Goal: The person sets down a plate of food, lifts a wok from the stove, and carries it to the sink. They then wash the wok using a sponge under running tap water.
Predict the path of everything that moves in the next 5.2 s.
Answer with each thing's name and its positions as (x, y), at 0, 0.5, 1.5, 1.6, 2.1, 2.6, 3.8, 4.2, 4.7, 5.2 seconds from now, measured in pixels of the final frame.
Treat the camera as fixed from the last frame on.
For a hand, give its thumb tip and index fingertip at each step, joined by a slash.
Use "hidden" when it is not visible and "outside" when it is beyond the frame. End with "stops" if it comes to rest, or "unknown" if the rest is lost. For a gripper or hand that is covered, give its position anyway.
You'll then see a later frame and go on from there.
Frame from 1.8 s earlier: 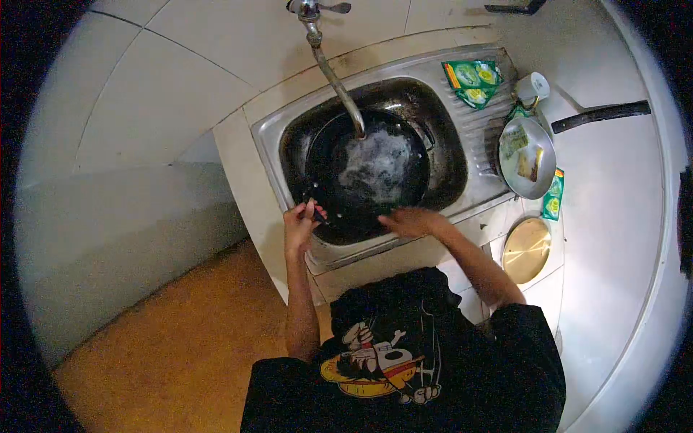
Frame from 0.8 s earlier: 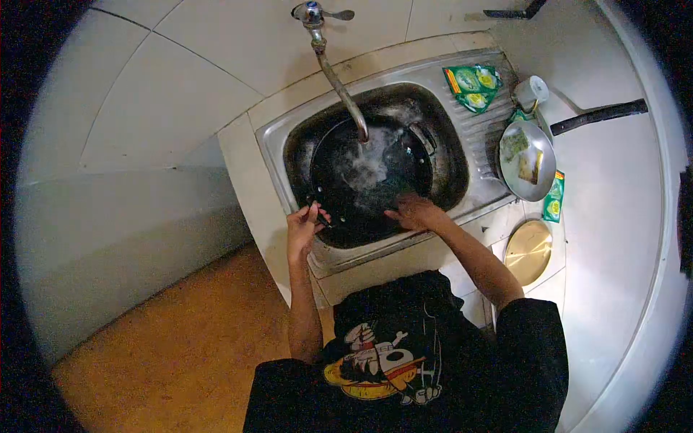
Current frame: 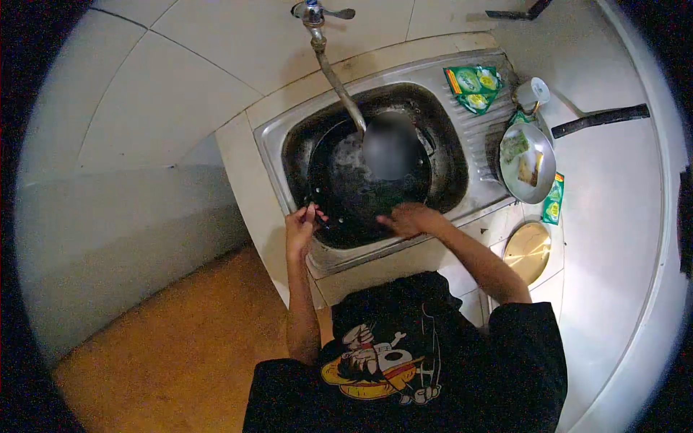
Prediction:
green scouring sponge: (392, 207) (418, 181) (414, 170) (403, 143) (362, 179) (385, 140) (365, 167) (357, 203) (334, 190) (327, 182)
right hand: (378, 216)/(397, 218) (406, 203)/(412, 199) (411, 205)/(418, 184) (400, 167)/(410, 147) (351, 194)/(353, 179) (382, 170)/(375, 157) (352, 180)/(359, 169) (350, 217)/(351, 207) (333, 213)/(330, 202) (322, 206)/(319, 189)

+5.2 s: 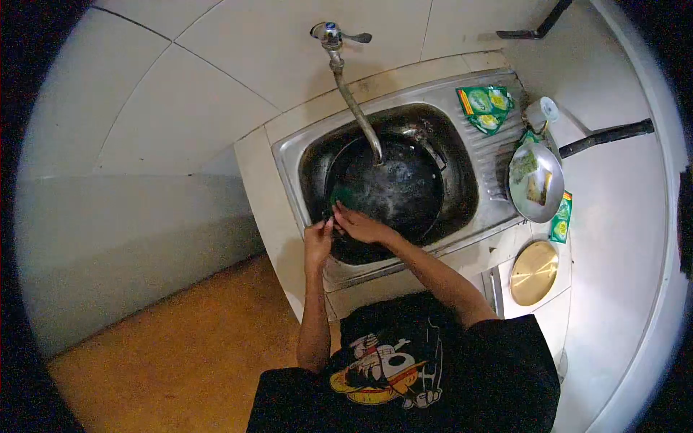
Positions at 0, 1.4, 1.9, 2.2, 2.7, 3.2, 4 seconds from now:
green scouring sponge: (342, 198) (404, 235) (369, 232) (344, 211) (336, 202) (390, 228) (362, 217)
right hand: (337, 221)/(334, 205) (383, 250)/(396, 241) (359, 254)/(361, 238) (340, 235)/(336, 224) (342, 216)/(332, 215) (379, 245)/(388, 233) (352, 230)/(356, 218)

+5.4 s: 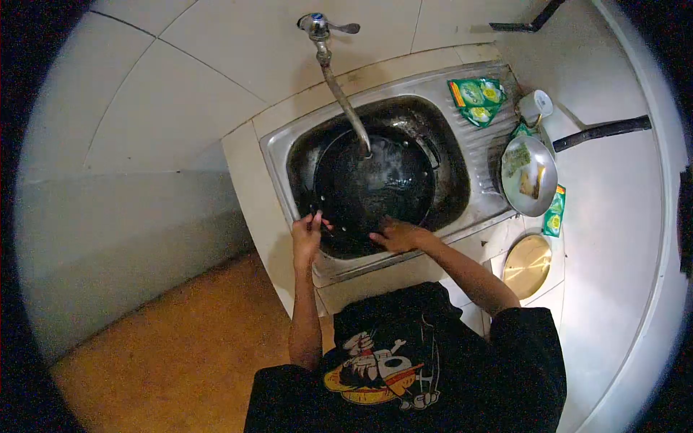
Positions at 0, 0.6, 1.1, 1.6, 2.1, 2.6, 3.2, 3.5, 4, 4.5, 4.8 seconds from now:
green scouring sponge: (383, 219) (406, 151) (419, 177) (373, 178) (381, 149) (355, 182) (359, 190) (393, 176) (386, 171) (372, 169) (388, 203)
right hand: (375, 240)/(371, 227) (407, 183)/(416, 165) (412, 214)/(423, 195) (362, 197)/(365, 184) (372, 174)/(379, 164) (348, 197)/(352, 189) (349, 205)/(353, 202) (389, 200)/(388, 192) (381, 188)/(380, 178) (364, 188)/(363, 179) (389, 220)/(381, 205)

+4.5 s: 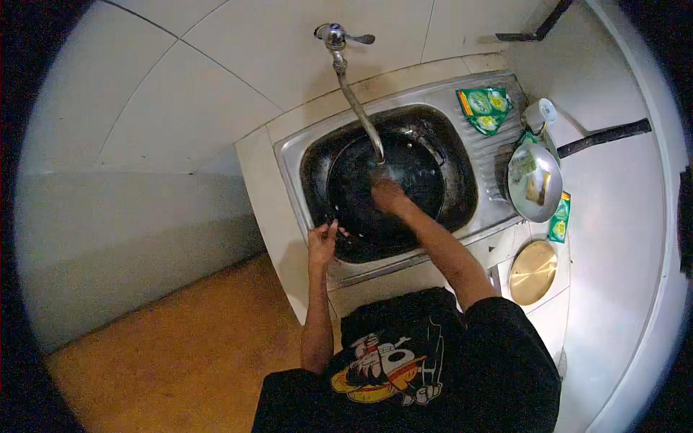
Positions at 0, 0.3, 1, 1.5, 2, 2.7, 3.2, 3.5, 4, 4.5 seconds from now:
green scouring sponge: (382, 176) (397, 209) (373, 211) (406, 180) (350, 167) (351, 209) (407, 186) (346, 207) (372, 231) (425, 168)
right hand: (374, 194)/(374, 186) (398, 227)/(391, 212) (381, 229)/(369, 216) (403, 197)/(404, 188) (358, 190)/(344, 166) (358, 229)/(344, 213) (410, 211)/(410, 204) (359, 222)/(338, 205) (391, 242)/(371, 228) (431, 190)/(432, 180)

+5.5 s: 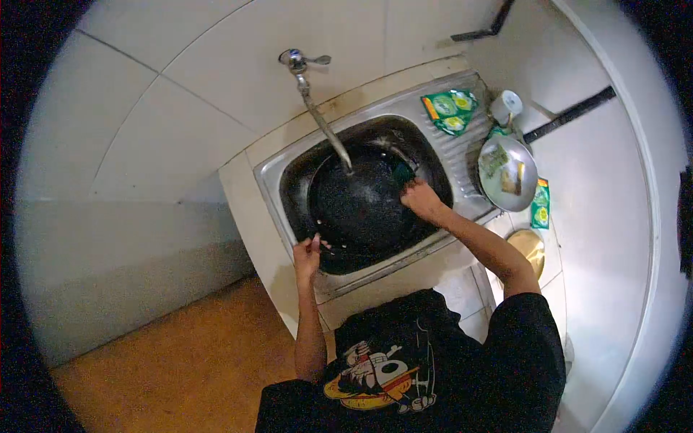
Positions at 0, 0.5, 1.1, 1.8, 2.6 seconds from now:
black two-handled wok: (366, 207) (365, 204) (364, 205) (362, 204) (314, 192)
green scouring sponge: (403, 175) (480, 167) (503, 170) stops
left hand: (319, 233)/(323, 240) (310, 227)/(307, 227) (355, 143)/(366, 156) (317, 236)/(307, 236) (283, 242)/(285, 246)
right hand: (411, 199)/(412, 198) (500, 176)/(500, 168) (395, 167)/(387, 169) (396, 145)/(398, 137) (364, 156)/(365, 150)

